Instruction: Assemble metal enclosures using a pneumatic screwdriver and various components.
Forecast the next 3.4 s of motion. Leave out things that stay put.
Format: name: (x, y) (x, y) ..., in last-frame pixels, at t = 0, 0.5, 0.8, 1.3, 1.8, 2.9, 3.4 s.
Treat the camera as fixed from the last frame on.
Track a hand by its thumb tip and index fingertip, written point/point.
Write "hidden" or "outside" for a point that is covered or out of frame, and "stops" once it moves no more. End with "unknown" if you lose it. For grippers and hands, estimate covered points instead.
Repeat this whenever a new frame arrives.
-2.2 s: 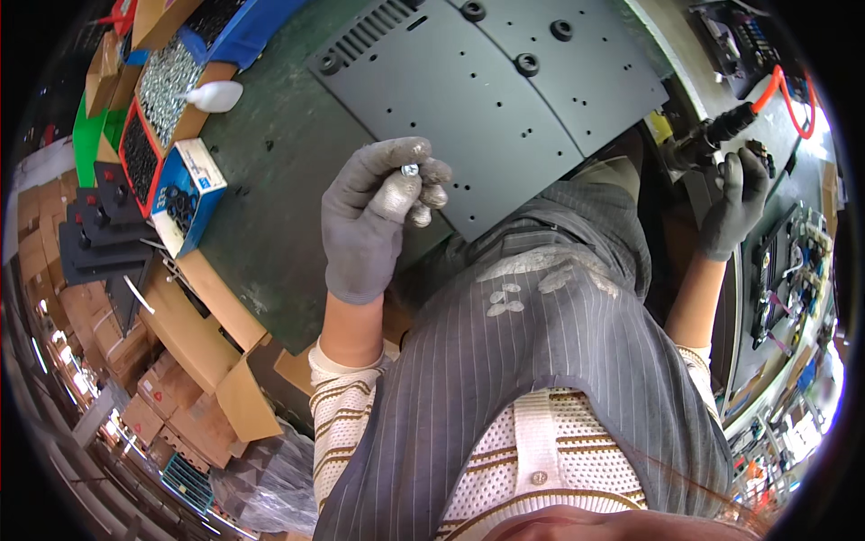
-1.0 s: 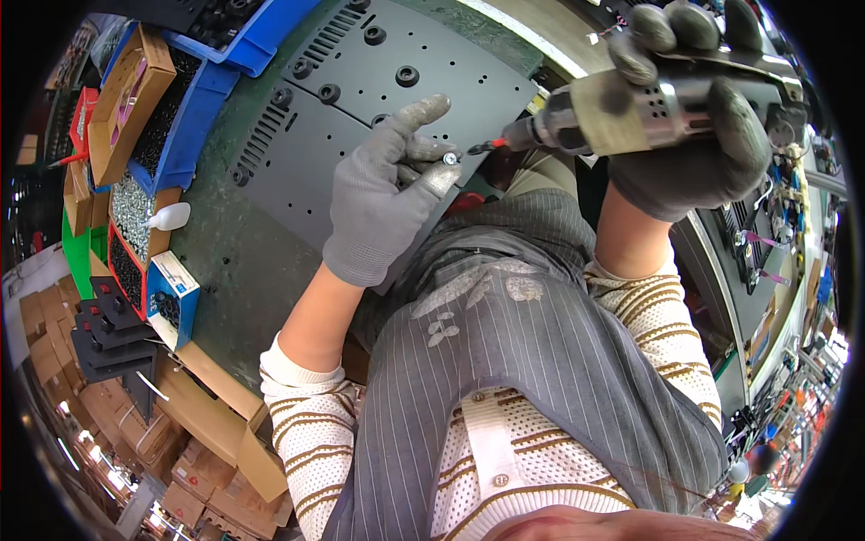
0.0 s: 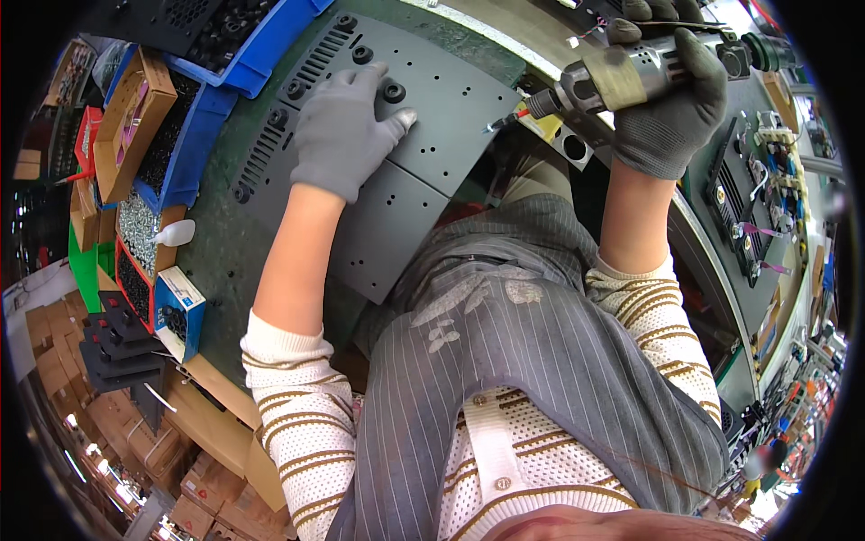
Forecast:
pneumatic screwdriver: (635, 73) (605, 32) (569, 19) (546, 14) (583, 27) (357, 133) (375, 121)
black round rubber foot: (393, 92) (506, 100) stops
small silver screw: (488, 128) (507, 95) (504, 93) (502, 94) (499, 96) hidden hidden
left hand: (402, 105)/(379, 60) (505, 106)/(490, 86) (514, 103)/(498, 85) (514, 105)/(493, 90) (497, 111)/(489, 84) (433, 238)/(435, 208) (418, 243)/(408, 165)
right hand: (698, 48)/outside outside outside outside outside (379, 233)/(298, 169) (351, 193)/(304, 134)

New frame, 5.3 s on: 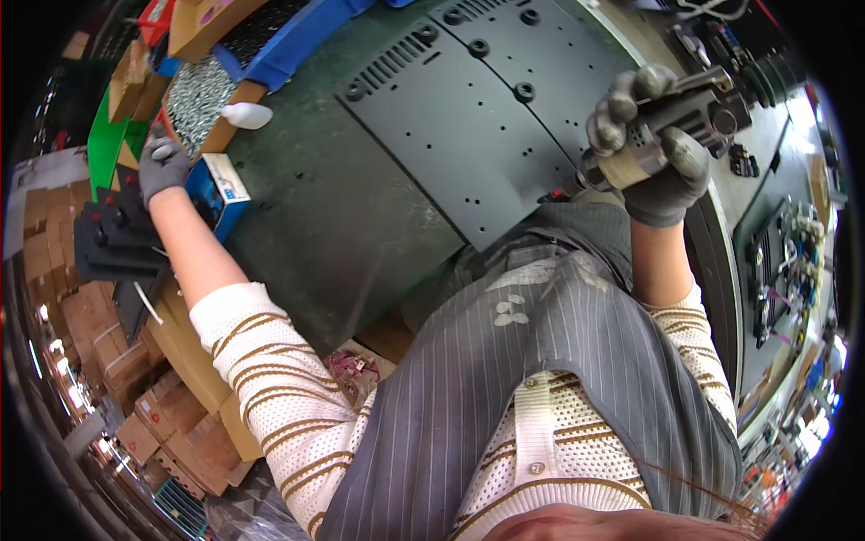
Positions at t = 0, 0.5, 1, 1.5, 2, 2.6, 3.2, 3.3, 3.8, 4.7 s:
pneumatic screwdriver: (665, 131) (683, 136) (670, 148) (688, 174) (719, 138) (694, 117) (670, 91) (656, 85) (707, 130) (714, 131)
black round rubber foot: (524, 92) (524, 92) (524, 92) (524, 92) (524, 92) (581, 150) stops
small silver screw: hidden hidden (481, 194) (511, 188) (585, 172) (595, 148) hidden hidden hidden hidden
left hand: (151, 136)/(151, 128) (177, 151)/(182, 134) (466, 179)/(493, 167) (496, 175)/(520, 160) (524, 100)/(508, 75) (580, 161)/(574, 134) (553, 125)/(541, 95) (484, 70)/(498, 71) (488, 130)/(510, 116) (517, 91)/(500, 71)
right hand: (689, 147)/(644, 73) (731, 144)/(704, 61) (754, 169)/(716, 46) (754, 205)/(729, 75) (770, 137)/(740, 66) (676, 108)/(676, 63) (635, 98)/(618, 48) (623, 100)/(614, 44) (764, 148)/(730, 50) (769, 134)/(748, 63)

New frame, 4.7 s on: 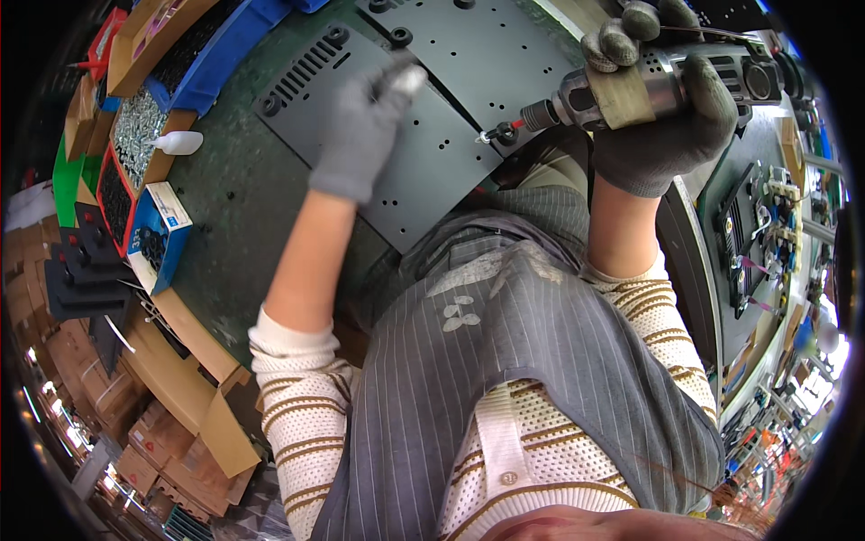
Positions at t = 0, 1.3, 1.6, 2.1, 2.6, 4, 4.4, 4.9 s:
pneumatic screwdriver: (649, 89) (562, 83) (576, 94) (612, 104) (663, 87) (446, 193) (411, 179) (459, 226)
black round rubber foot: (464, 3) (464, 3) (464, 3) (464, 3) (464, 3) (398, 245) (402, 234) (390, 237)
small silver screw: (482, 138) hidden (479, 158) (479, 158) (479, 158) hidden hidden hidden
small silver screw: hidden hidden (358, 136) (422, 145) (459, 136) (392, 243) stops
dark gray vented metal panel: (385, 135) (387, 133) (371, 122) stops
left hand: (427, 80)/(413, 62) (353, 120)/(371, 102) (342, 122)/(371, 110) (393, 134)/(430, 125) (451, 109)/(474, 117) (419, 240)/(405, 213) (435, 233)/(404, 227) (256, 189)/(252, 167)
right hand: (721, 85)/(686, 5) (500, 124)/(487, 46) (512, 126)/(475, 40) (718, 140)/outside (741, 109)/(703, 7) (404, 227)/(366, 199) (373, 244)/(358, 185) (487, 299)/(434, 146)

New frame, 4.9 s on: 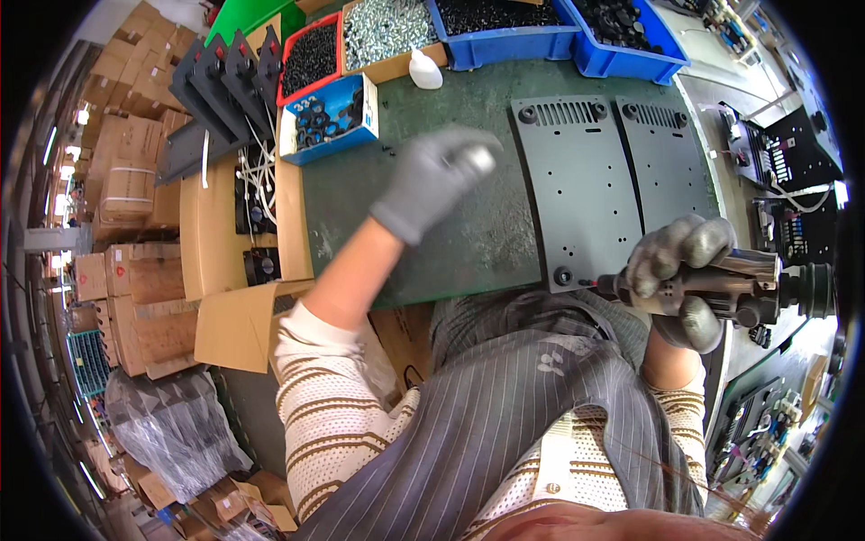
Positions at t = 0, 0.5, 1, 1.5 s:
pneumatic screwdriver: (696, 287) (694, 278) (692, 257) (616, 283)
left hand: (488, 164)/(493, 146) outside (466, 39)/(480, 34) (552, 283)/(564, 233)
right hand: (692, 326)/(702, 247) (677, 293)/(679, 240) (685, 273)/(687, 219) (664, 264)/(612, 243)

